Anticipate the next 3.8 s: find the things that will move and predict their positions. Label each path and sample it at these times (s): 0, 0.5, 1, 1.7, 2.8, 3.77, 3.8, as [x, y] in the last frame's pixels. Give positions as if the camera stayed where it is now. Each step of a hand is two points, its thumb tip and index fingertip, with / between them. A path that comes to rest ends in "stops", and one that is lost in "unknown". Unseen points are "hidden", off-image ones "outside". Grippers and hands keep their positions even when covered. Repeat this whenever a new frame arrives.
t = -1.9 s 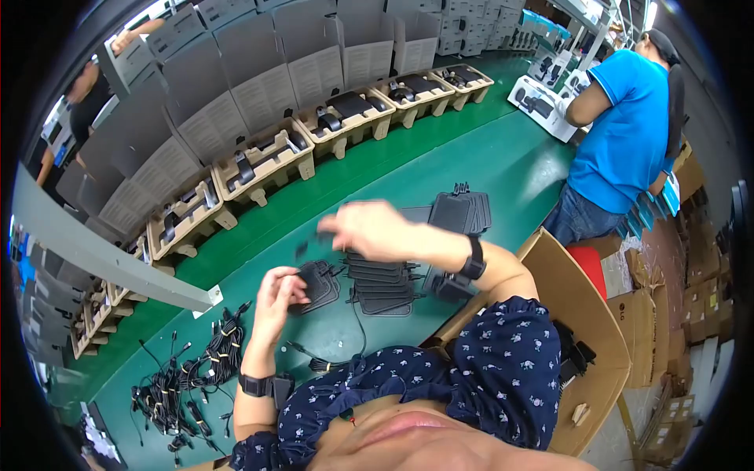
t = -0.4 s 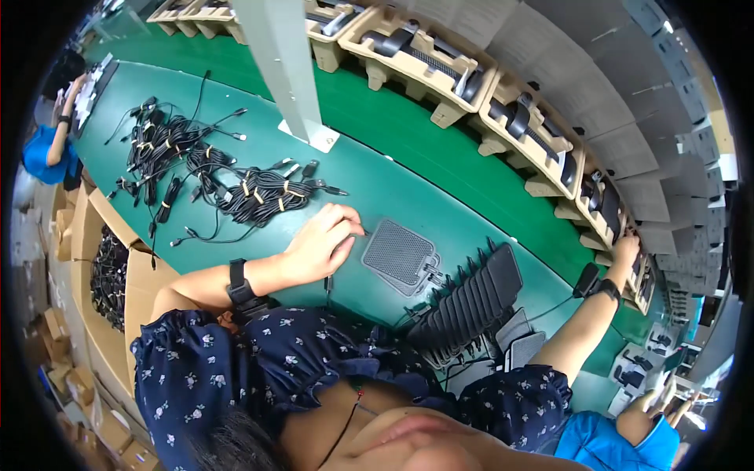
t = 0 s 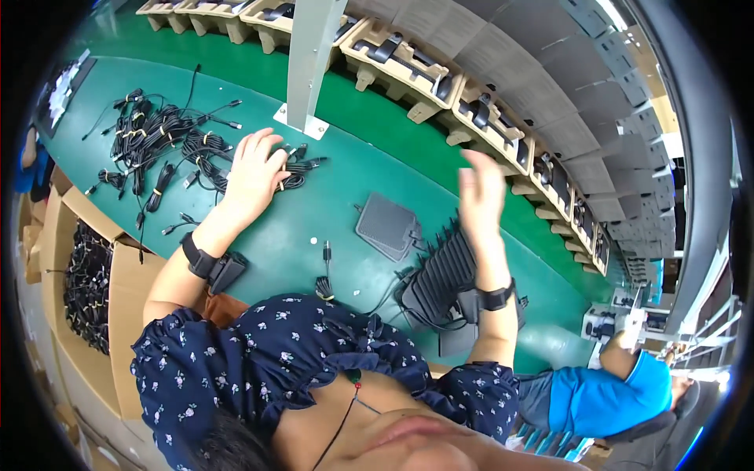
coiled black USB cable: [286, 173] [375, 168] [330, 247] [565, 163] hidden hidden hidden
left hand: [290, 174]/[287, 157] [341, 201]/[358, 199] [356, 226]/[367, 228] [281, 185]/[287, 179] [276, 198]/[289, 194] [272, 196]/[281, 180] [273, 197]/[282, 182]
right hand: [468, 176]/[471, 158] [382, 192]/[388, 184] [343, 252]/[334, 207] [561, 164]/[572, 164] [556, 170]/[558, 166] [389, 231]/[386, 203] [393, 227]/[389, 204]

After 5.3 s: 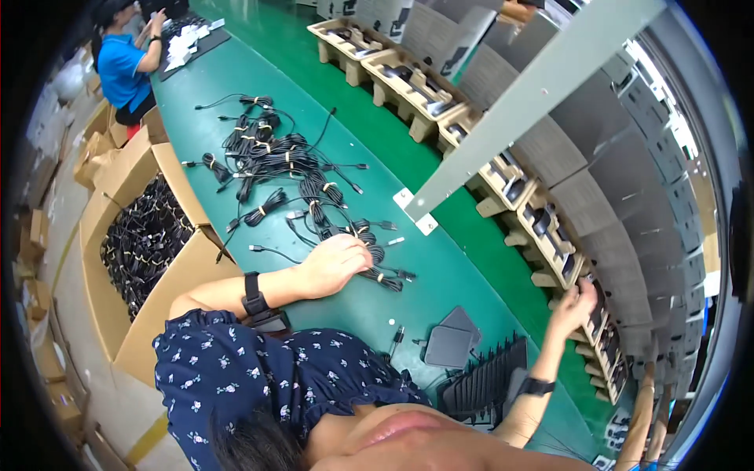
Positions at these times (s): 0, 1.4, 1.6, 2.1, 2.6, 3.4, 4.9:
coiled black USB cable: [377, 274] [525, 270] [607, 287] hidden hidden hidden hidden
flat black plastic pedal plate: [596, 304] [611, 338] stops
flat black plastic pedal plate: [448, 346] [448, 346] [448, 346] [448, 346] [448, 346] [450, 335] [600, 288]
left hand: [365, 269]/[374, 264] [385, 255]/[395, 244] [386, 275]/[397, 269] [385, 273]/[396, 268] [384, 272]/[393, 270] [361, 253]/[379, 232] [352, 262]/[370, 241]
right hand: [575, 287]/[584, 282] [528, 288]/[535, 276] [603, 292]/[610, 292] [592, 274]/[595, 282] [588, 276]/[593, 277] [442, 357]/[464, 315] [621, 277]/[622, 272]

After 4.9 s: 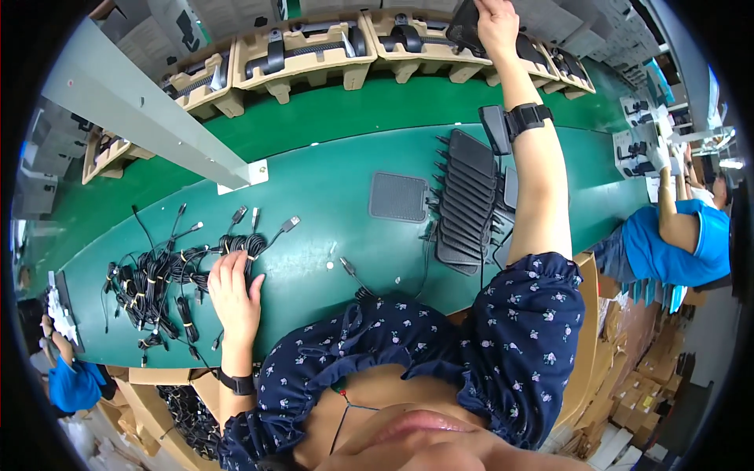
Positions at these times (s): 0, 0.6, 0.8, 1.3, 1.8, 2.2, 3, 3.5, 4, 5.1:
coiled black USB cable: [253, 246] [245, 254] [247, 253] [243, 221] [256, 280] [286, 255] [464, 7] hidden hidden hidden
flat black plastic pedal plate: [470, 26] [451, 31] [473, 37] stops
left hand: [260, 277]/[244, 255] [247, 272]/[239, 266] [243, 269]/[234, 266] [235, 258]/[240, 246] [225, 247]/[245, 228] [274, 272]/[288, 260] [268, 256]/[266, 253] [270, 256]/[268, 256] [276, 256]/[273, 255] [264, 262]/[249, 252]
right hand: outside [462, 27]/[464, 15] [372, 69]/[365, 54] [245, 232]/[237, 219] [248, 286]/[212, 275] [283, 253]/[257, 227] outside/[475, 7] [426, 13]/[440, 18] [434, 27]/[436, 21] [428, 40]/[433, 30]

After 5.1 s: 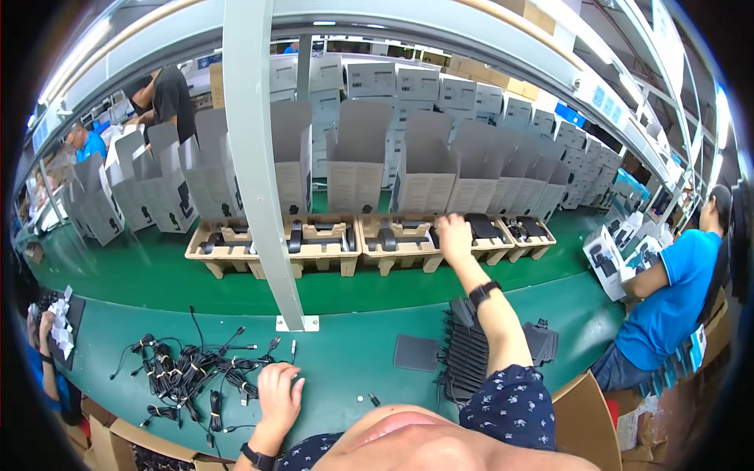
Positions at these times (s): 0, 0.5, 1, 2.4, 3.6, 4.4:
coiled black USB cable: hidden [275, 366] [275, 366] [290, 372] [289, 363] [293, 356]
flat black plastic pedal plate: [416, 353] [406, 352] [408, 334] [460, 230] stops
left hand: [304, 385]/[296, 373] [275, 395]/[258, 376] [288, 381]/[261, 358] [298, 380]/[285, 369] [278, 385]/[271, 378] [284, 364]/[301, 360]
right hand: [441, 233]/[444, 225] [412, 380]/[400, 340] [408, 337]/[402, 327] [346, 305]/[346, 295] [300, 362]/[290, 349] [293, 357]/[282, 327]

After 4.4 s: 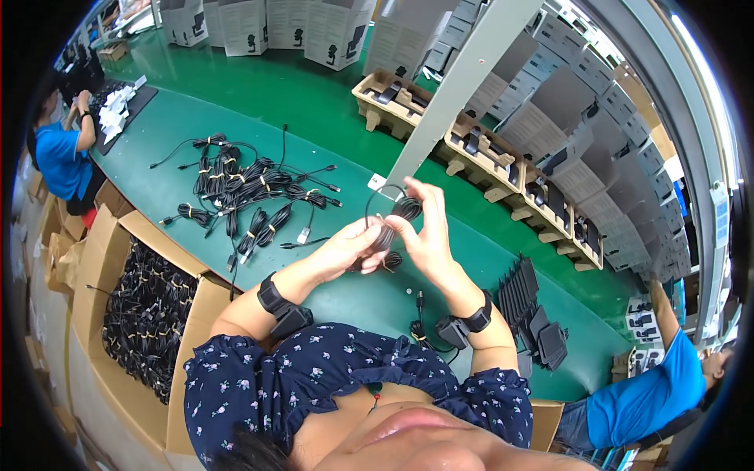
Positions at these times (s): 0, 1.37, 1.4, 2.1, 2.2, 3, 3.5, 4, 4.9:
coiled black USB cable: [397, 220] [537, 171] [541, 174] [548, 184] [547, 186] hidden hidden hidden hidden
coiled black USB cable: [391, 260] [386, 265] [389, 267] [387, 269] [386, 269] [384, 253] [383, 245] [387, 247] [379, 252]
flat black plastic pedal plate: [528, 274] [528, 274] [528, 274] [528, 274] [528, 274] [528, 274] [524, 270] [528, 278] [549, 195]
left hand: [379, 223]/[392, 229] [379, 257]/[383, 255] [379, 259]/[384, 256] [383, 264]/[385, 262] [383, 263]/[386, 262] [370, 258]/[367, 250] [370, 241]/[363, 240] [371, 244]/[365, 243] [365, 249]/[359, 249]
right hand: [392, 222]/[405, 187] [540, 171]/[545, 174] [538, 173]/[547, 177] [541, 189]/[547, 188] [544, 193]/[551, 191] [515, 304]/[529, 288] [520, 273]/[542, 270] [530, 281]/[545, 277] [553, 185]/[552, 183]

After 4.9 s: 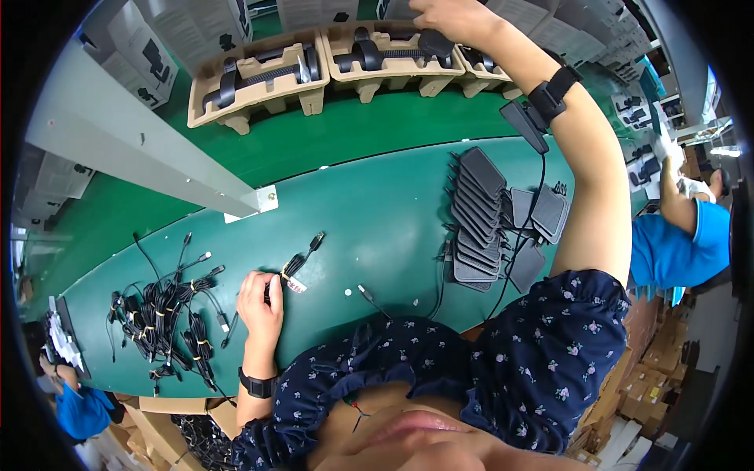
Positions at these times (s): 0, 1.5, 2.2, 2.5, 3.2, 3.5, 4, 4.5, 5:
coiled black USB cable: [291, 267] [288, 267] [290, 265] [292, 266] [290, 265] [290, 271] [294, 260] [265, 280] [306, 322]
flat black plastic pedal plate: [435, 44] [435, 44] [441, 26] [452, 32] [454, 28] [443, 43] [453, 45] stops
left hand: [277, 277]/[273, 281] [272, 278]/[269, 282] [274, 278]/[271, 283] [275, 277]/[272, 283] [272, 277]/[269, 282] [273, 282]/[270, 287] [280, 271]/[279, 272] [277, 294]/[288, 266] [304, 296]/[323, 302]
right hand: [431, 30]/[427, 30] [483, 50]/[477, 34] [427, 30]/[451, 20] [453, 23]/[464, 9] [454, 4]/[449, 1] [452, 32]/[448, 22] [358, 153]/[350, 130] [280, 282]/[274, 270] [321, 326]/[277, 317]

